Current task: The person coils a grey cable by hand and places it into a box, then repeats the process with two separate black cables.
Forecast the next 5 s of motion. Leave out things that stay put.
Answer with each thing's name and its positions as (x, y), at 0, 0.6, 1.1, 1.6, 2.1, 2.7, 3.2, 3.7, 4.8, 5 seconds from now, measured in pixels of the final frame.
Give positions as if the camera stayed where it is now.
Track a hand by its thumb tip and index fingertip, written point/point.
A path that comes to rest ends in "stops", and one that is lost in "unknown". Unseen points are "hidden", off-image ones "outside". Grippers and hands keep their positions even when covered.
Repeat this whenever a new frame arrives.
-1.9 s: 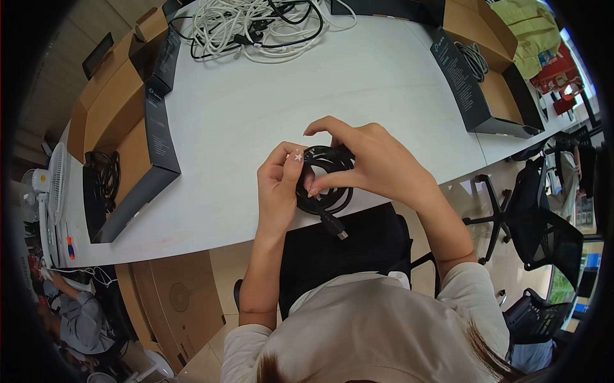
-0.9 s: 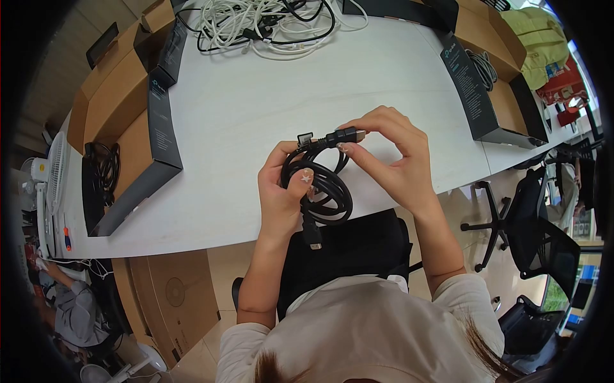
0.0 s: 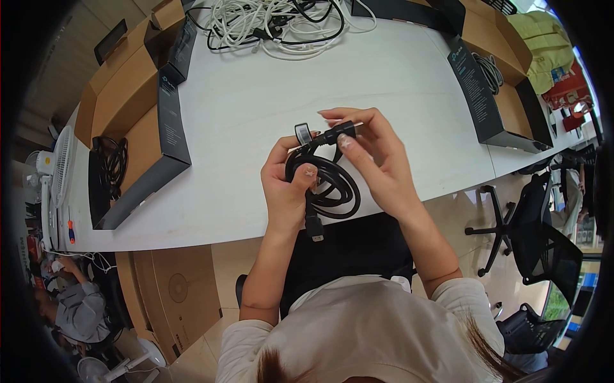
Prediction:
black HDMI cable: (323, 180) (308, 158) (318, 158) (316, 156) (328, 158) (307, 153) (320, 159) (332, 172) (327, 135) (328, 135)
left hand: (315, 159)/(309, 136) (261, 147)/(294, 127) (283, 150)/(299, 126) (315, 179)/(298, 118) (339, 193)/(291, 118) (288, 151)/(270, 118) (314, 170)/(287, 112) (328, 179)/(283, 110) (307, 147)/(286, 104) (307, 155)/(312, 122)
right hand: (341, 142)/(340, 126) (328, 171)/(333, 122) (336, 174)/(340, 110) (337, 165)/(338, 108) (362, 157)/(346, 100) (329, 209)/(348, 128) (342, 206)/(387, 134) (341, 206)/(364, 108) (331, 135)/(340, 128) (323, 149)/(341, 128)

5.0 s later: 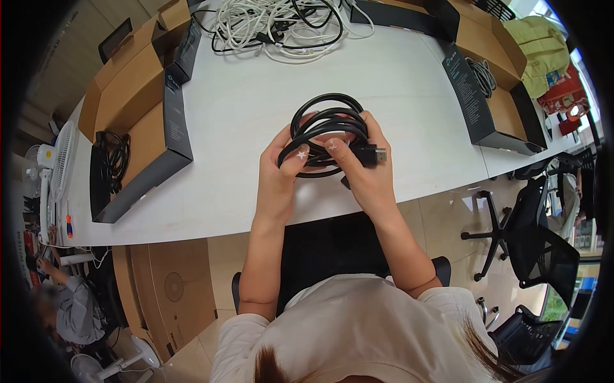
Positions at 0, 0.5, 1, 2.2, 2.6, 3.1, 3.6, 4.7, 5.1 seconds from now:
black HDMI cable: (324, 130) (281, 138) (304, 160) (330, 177) (342, 193) (344, 192) (336, 185) (338, 192) (342, 188)
left hand: (305, 147)/(310, 120) (222, 149)/(252, 168) (286, 149)/(301, 156) (292, 192)/(323, 166) (280, 168)/(325, 190) (290, 191)/(324, 194) (268, 152)/(298, 182) (310, 174)/(333, 173) (293, 166)/(319, 174)
right hand: (320, 142)/(337, 124) (315, 200)/(320, 134) (349, 278)/(375, 213) (393, 145)/(369, 114) (372, 162)/(364, 141) (360, 168)/(366, 148) (354, 173)/(353, 132) (353, 173)/(340, 140) (386, 128)/(344, 136)

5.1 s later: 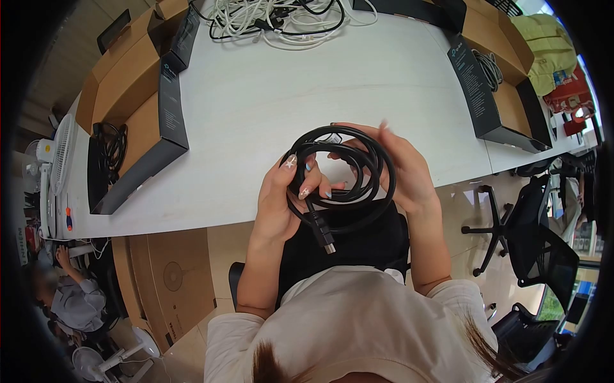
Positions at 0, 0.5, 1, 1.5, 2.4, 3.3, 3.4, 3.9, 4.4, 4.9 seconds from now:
black HDMI cable: (340, 179) (333, 180) (331, 193) (358, 184) (293, 75) (172, 18) (179, 28) (183, 36) stops
left hand: (288, 155)/(314, 164) (268, 167)/(303, 171) (256, 183)/(306, 169) (318, 180)/(347, 165) (168, 143)/(153, 124) (169, 145)/(155, 130) (170, 145)/(157, 130) stops
right hand: (388, 117)/(342, 124) (373, 147)/(333, 138) (390, 143)/(357, 138) (402, 203)/(381, 105) (301, 49)/(298, 29) (167, 12)/(183, 1) (172, 20)/(184, 11) (176, 30)/(184, 21) (163, 32)/(164, 22) (172, 30)/(178, 18)

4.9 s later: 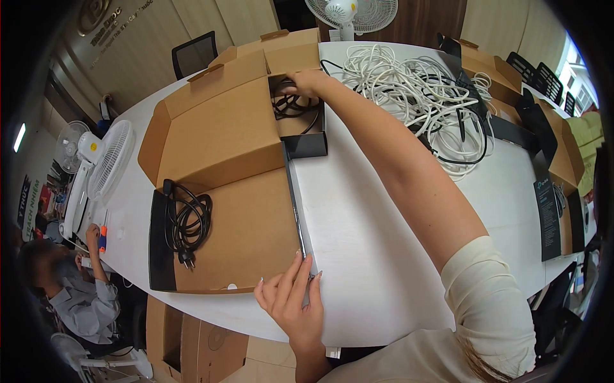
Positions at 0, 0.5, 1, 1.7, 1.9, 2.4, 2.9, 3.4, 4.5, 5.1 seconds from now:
black HDMI cable: (294, 101) (290, 110) (293, 90) (509, 108) (563, 204) (538, 269) (512, 324) (482, 331) (475, 283) (493, 244)
left hand: (317, 275)/(308, 259) (317, 277)/(308, 261) (314, 282)/(305, 265) (323, 296)/(321, 282) (384, 301)/(380, 283) (540, 286)/(540, 250) (456, 348)/(460, 330) (476, 375)/(462, 336) (373, 349)/(390, 327) (416, 333)/(430, 269)
right hand: (286, 92)/(292, 78) (300, 110)/(304, 95) (299, 69)/(301, 72) (537, 93)/(529, 89) (575, 183)/(587, 173) (547, 236)/(559, 237) (558, 295)/(566, 284) (530, 290)/(536, 281) (566, 254)/(563, 244) (558, 258)/(555, 253)

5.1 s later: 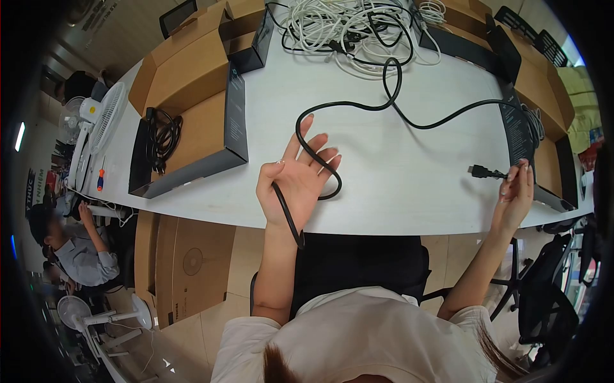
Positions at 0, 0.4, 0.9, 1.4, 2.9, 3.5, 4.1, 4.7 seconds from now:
black HDMI cable: (389, 101) (385, 81) (381, 82) (368, 120) (379, 110) (378, 95) (377, 100) (374, 126)
left hand: (277, 165)/(310, 120) (278, 138)/(337, 120) (265, 203)/(295, 199) (299, 215)/(323, 216) (358, 147)/(349, 139) (338, 99)/(348, 115) (321, 90)/(338, 112) (309, 107)/(363, 144)
right hand: (526, 168)/(520, 160) (497, 167)/(492, 159) (490, 157)/(494, 139) (389, 203)/(394, 192) (375, 115)/(379, 111) (391, 98)/(390, 89) (381, 109)/(382, 95) (377, 127)/(371, 113)

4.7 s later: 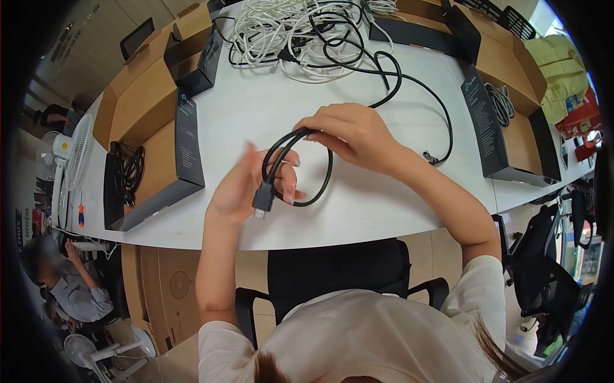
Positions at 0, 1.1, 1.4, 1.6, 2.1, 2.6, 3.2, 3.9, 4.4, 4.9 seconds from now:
black HDMI cable: (307, 139) (222, 53) (176, 136) (203, 258) (297, 242) (304, 198) (337, 258) (203, 240) (253, 211) (203, 207)
left hand: (233, 135)/(298, 159) (54, 218)/(72, 120) (50, 284)/(34, 218) (47, 302)/(30, 261) (221, 205)/(242, 161) (171, 193)/(144, 89) (277, 332)/(319, 327) (96, 206)/(62, 182) (293, 240)/(286, 222) (99, 260)/(100, 283)
right hand: (314, 138)/(303, 126) (316, 34)/(316, 55) (284, 150)/(302, 170) (317, 241)/(320, 213) (420, 215)/(450, 200) (453, 191)/(490, 162) (410, 138)/(445, 96) (346, 230)/(368, 217) (391, 206)/(417, 189) (348, 200)/(358, 185)

